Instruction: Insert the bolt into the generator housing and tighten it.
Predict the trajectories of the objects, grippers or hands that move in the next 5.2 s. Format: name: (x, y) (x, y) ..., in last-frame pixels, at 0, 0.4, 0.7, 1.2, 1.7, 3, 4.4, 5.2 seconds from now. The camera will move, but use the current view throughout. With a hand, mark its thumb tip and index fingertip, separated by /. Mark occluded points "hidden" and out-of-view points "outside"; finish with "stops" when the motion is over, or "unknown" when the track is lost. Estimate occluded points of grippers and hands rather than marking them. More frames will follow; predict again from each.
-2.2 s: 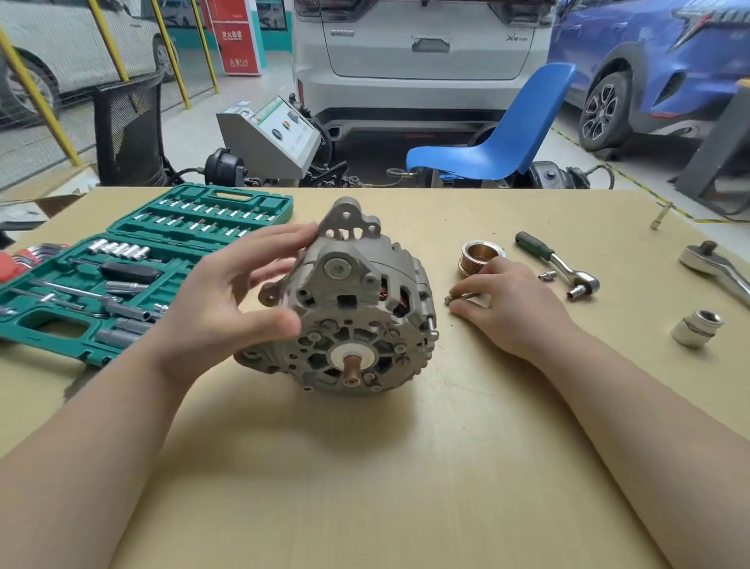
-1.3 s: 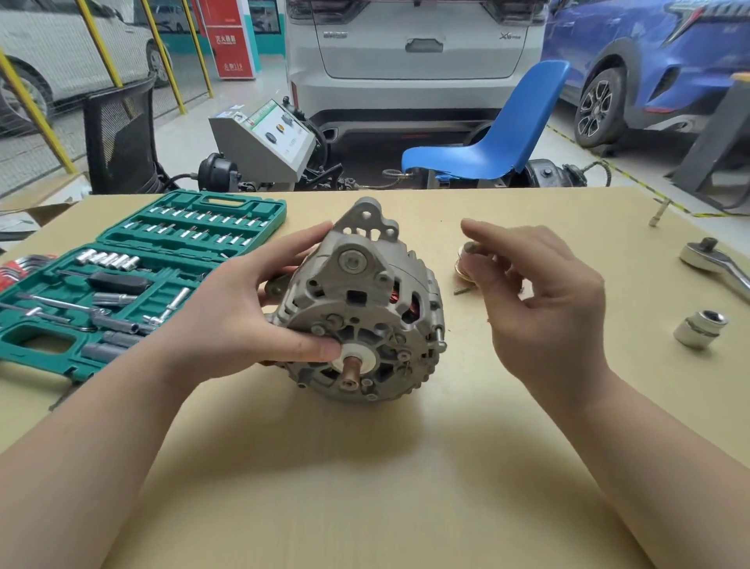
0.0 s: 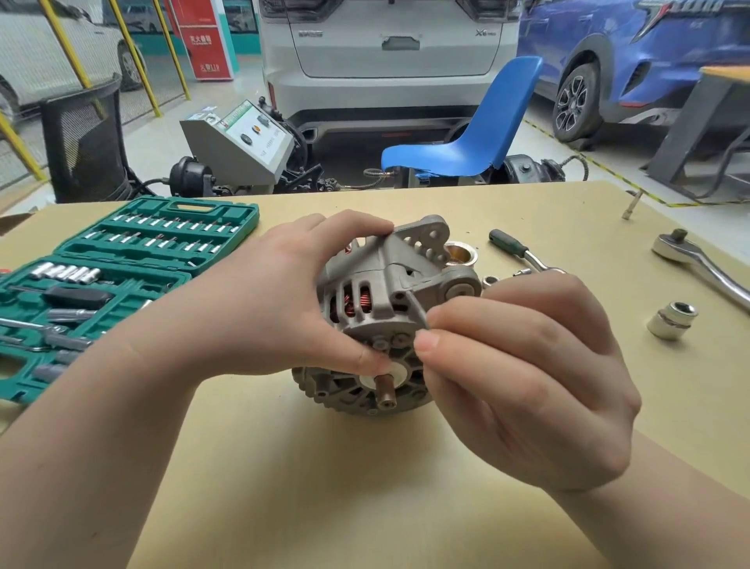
grey metal generator (alternator): (377, 314) (378, 313) (380, 315) (379, 314) (376, 314) (363, 313) (342, 320) (312, 361)
long silver bolt: (416, 310) (402, 316) (405, 313) (400, 304) (395, 304) (393, 321) hidden (368, 368)
left hand: (395, 376)/(407, 222) (394, 366)/(419, 217) (397, 365)/(425, 231) (394, 366)/(422, 237) (395, 365)/(418, 227) (403, 345)/(408, 232) (351, 344)/(378, 230) (313, 407)/(310, 274)
right hand: (435, 325)/(432, 317) (418, 339)/(410, 329) (417, 336)/(413, 330) (410, 325)/(399, 319) (390, 311)/(414, 252) (391, 317)/(390, 293) (406, 295)/(382, 297) (371, 360)/(391, 351)

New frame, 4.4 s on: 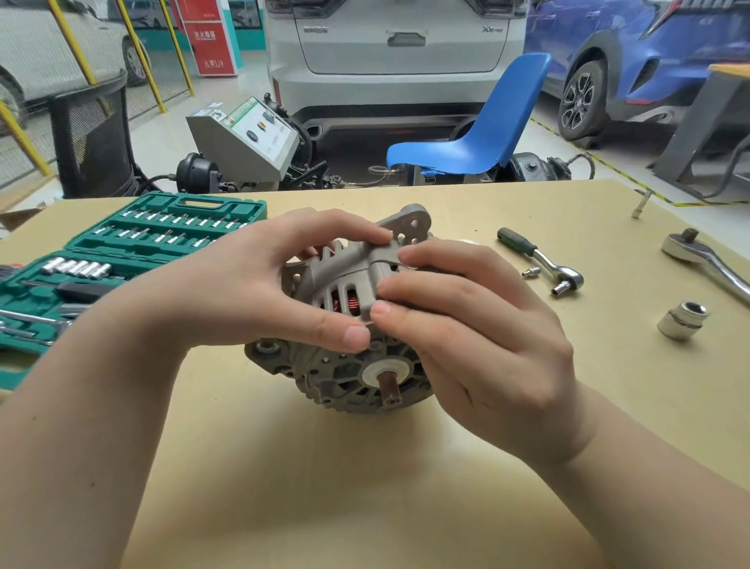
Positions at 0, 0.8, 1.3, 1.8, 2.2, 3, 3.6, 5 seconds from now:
grey metal generator (alternator): (357, 317) (329, 357) (319, 365) (330, 367) (335, 365) (336, 363) (335, 363) (355, 333)
long silver bolt: hidden (384, 365) (387, 371) (407, 342) (411, 340) (405, 341) (415, 341) (402, 309)
left hand: (368, 341)/(393, 227) (331, 403)/(326, 271) (325, 394)/(316, 279) (359, 384)/(327, 285) (365, 378)/(328, 284) (366, 380)/(326, 282) (365, 379)/(325, 281) (370, 295)/(362, 232)
right hand: (423, 292)/(398, 294) (387, 356)/(407, 348) (396, 361)/(416, 371) (427, 327)/(435, 343) (426, 325)/(439, 342) (424, 315)/(435, 353) (424, 320)/(438, 337) (424, 286)/(405, 266)

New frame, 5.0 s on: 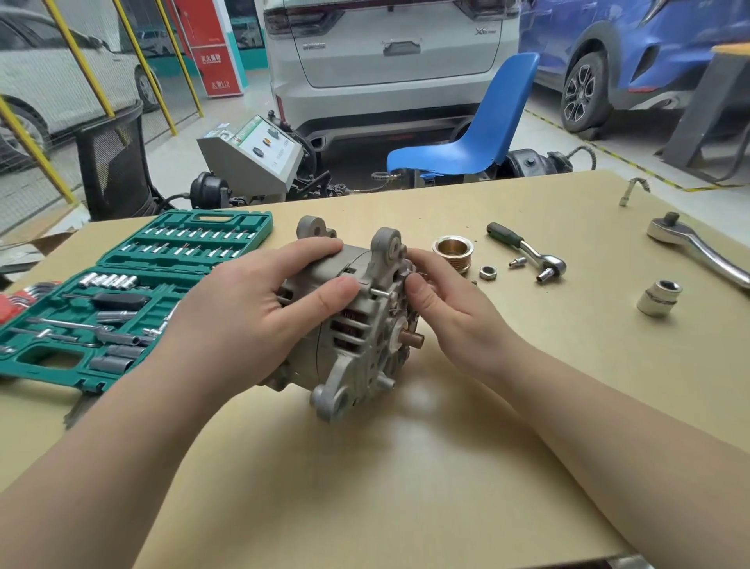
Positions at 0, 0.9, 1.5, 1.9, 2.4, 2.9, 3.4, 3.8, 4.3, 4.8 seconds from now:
grey metal generator (alternator): (346, 319) (350, 362) (331, 354) (295, 324) stops
long silver bolt: (380, 293) hidden hidden (223, 289) (218, 301) (216, 294) stops
long silver bolt: hidden (468, 294) (468, 294) (468, 294) (468, 294) (468, 294) (468, 294) (460, 296) (450, 298) (411, 316)
left hand: (349, 281)/(345, 232) (377, 338)/(367, 279) (343, 286)/(344, 261) (251, 250)/(277, 256) (239, 254)/(283, 258) (235, 252)/(239, 291) (230, 255)/(244, 284) (238, 255)/(267, 281) (235, 255)/(277, 266) (237, 257)/(273, 265)
right hand: (406, 276)/(392, 261) (379, 337)/(367, 303) (375, 324)/(358, 317) (346, 348)/(333, 285) (358, 362)/(347, 280) (350, 354)/(343, 269) (442, 251)/(433, 253) (451, 290)/(473, 288) (467, 292)/(456, 281) (426, 308)/(395, 303)

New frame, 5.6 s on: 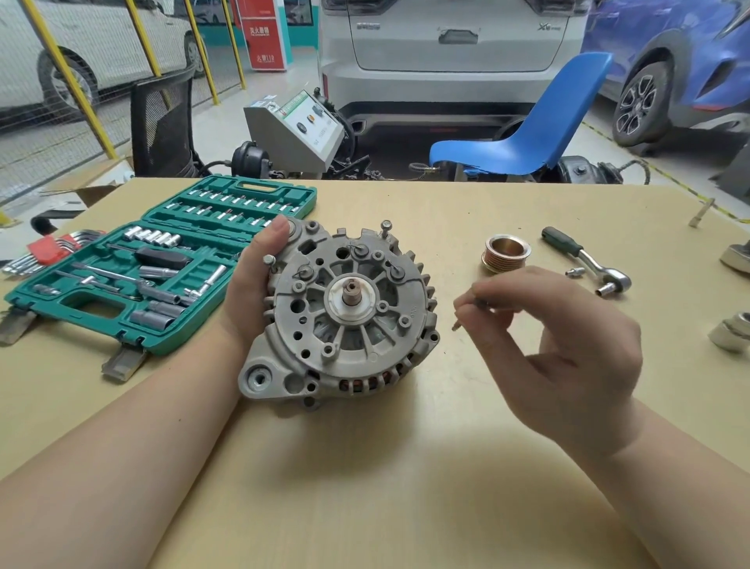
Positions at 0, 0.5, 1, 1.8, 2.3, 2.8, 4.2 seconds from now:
long silver bolt: (466, 317) (433, 327) (433, 332) (435, 335) (436, 335) (429, 332) (435, 337)
left hand: (289, 223)/(349, 240) (295, 224)/(352, 238) (297, 226)/(359, 243) (296, 225)/(385, 231) (298, 224)/(369, 230) (297, 224)/(353, 240) (299, 225)/(355, 235)
right hand: (472, 296)/(477, 292) (444, 312)/(450, 317) (449, 315)/(441, 318) (449, 319)/(440, 318) (447, 322)/(440, 318) (436, 317)/(452, 322) (487, 292)/(472, 285)

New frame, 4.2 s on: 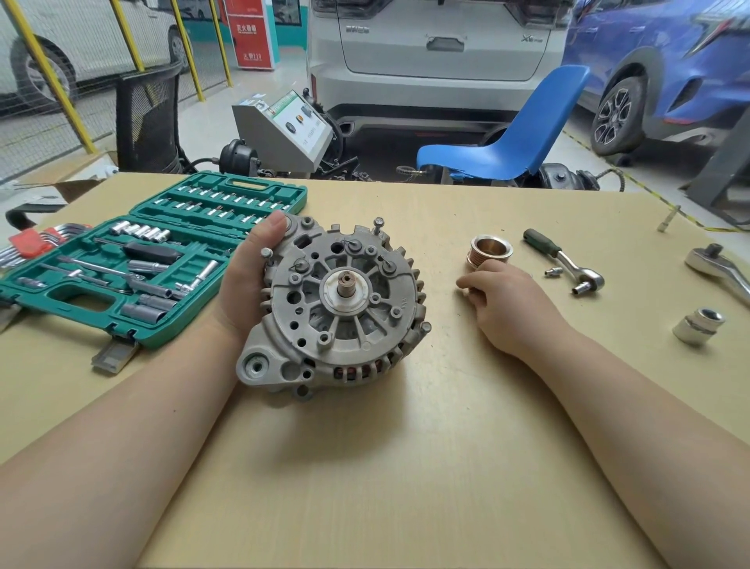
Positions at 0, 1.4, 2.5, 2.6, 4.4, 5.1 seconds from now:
grey metal generator (alternator): (342, 300) (364, 301) (348, 284) (337, 279) (337, 299) (319, 304)
long silver bolt: (267, 253) (309, 256) hidden hidden (264, 235) (265, 235)
long silver bolt: (424, 327) (446, 285) (422, 249) (409, 237) hidden hidden
long silver bolt: (465, 291) hidden (468, 263) (470, 262) (422, 259) (313, 292)
left hand: (294, 221)/(349, 231) (297, 211)/(299, 268) (293, 208)/(301, 234) (283, 217)/(289, 233) (289, 230)/(294, 228) unknown
right hand: (472, 289)/(457, 282) (464, 312)/(439, 299) (479, 256)/(471, 252) (479, 255)/(471, 252) (422, 257)/(436, 236) (318, 260)/(316, 240)

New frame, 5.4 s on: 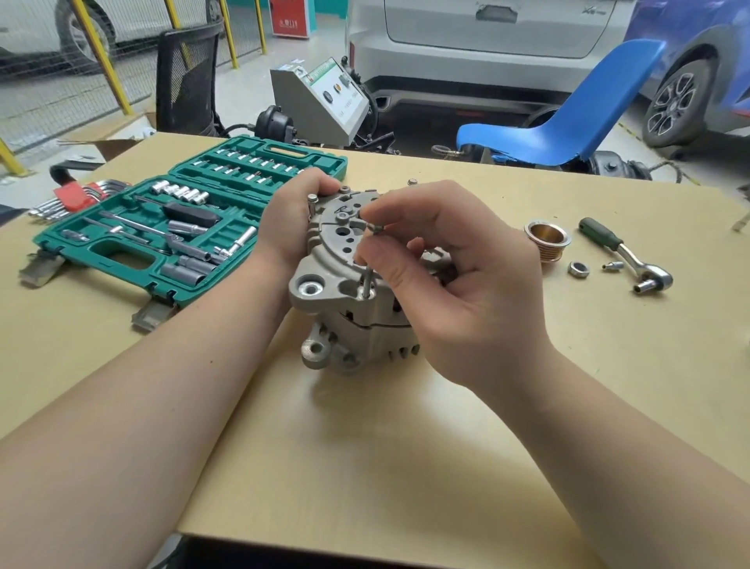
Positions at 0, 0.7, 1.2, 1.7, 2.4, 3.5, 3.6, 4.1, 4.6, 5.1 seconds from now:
grey metal generator (alternator): (355, 282) (364, 281) (373, 276) (374, 274) (358, 278) (368, 286) (368, 288) (384, 291) stops
long silver bolt: (313, 202) (316, 200) (328, 195) (326, 195) (321, 202) (303, 232) stops
long silver bolt: (368, 272) (373, 278) (393, 272) (391, 280) (368, 288) (350, 360) (352, 362) (352, 367) stops
left hand: (334, 189)/(341, 195) (339, 189)/(336, 204) (350, 188)/(358, 212) (348, 188)/(361, 209) (346, 189)/(354, 209) (328, 193)/(357, 215) (330, 194)/(357, 215) (332, 196)/(363, 221) (343, 209)/(390, 212) (346, 205)/(388, 212)
right hand: (372, 241)/(371, 218) (386, 258)/(374, 259) (407, 250)/(392, 259) (400, 265)/(403, 269) (376, 280)/(379, 282) (344, 345)/(370, 334) (382, 321)/(387, 306) (502, 317)/(511, 315) (485, 328)/(494, 310) (481, 331)/(498, 324)

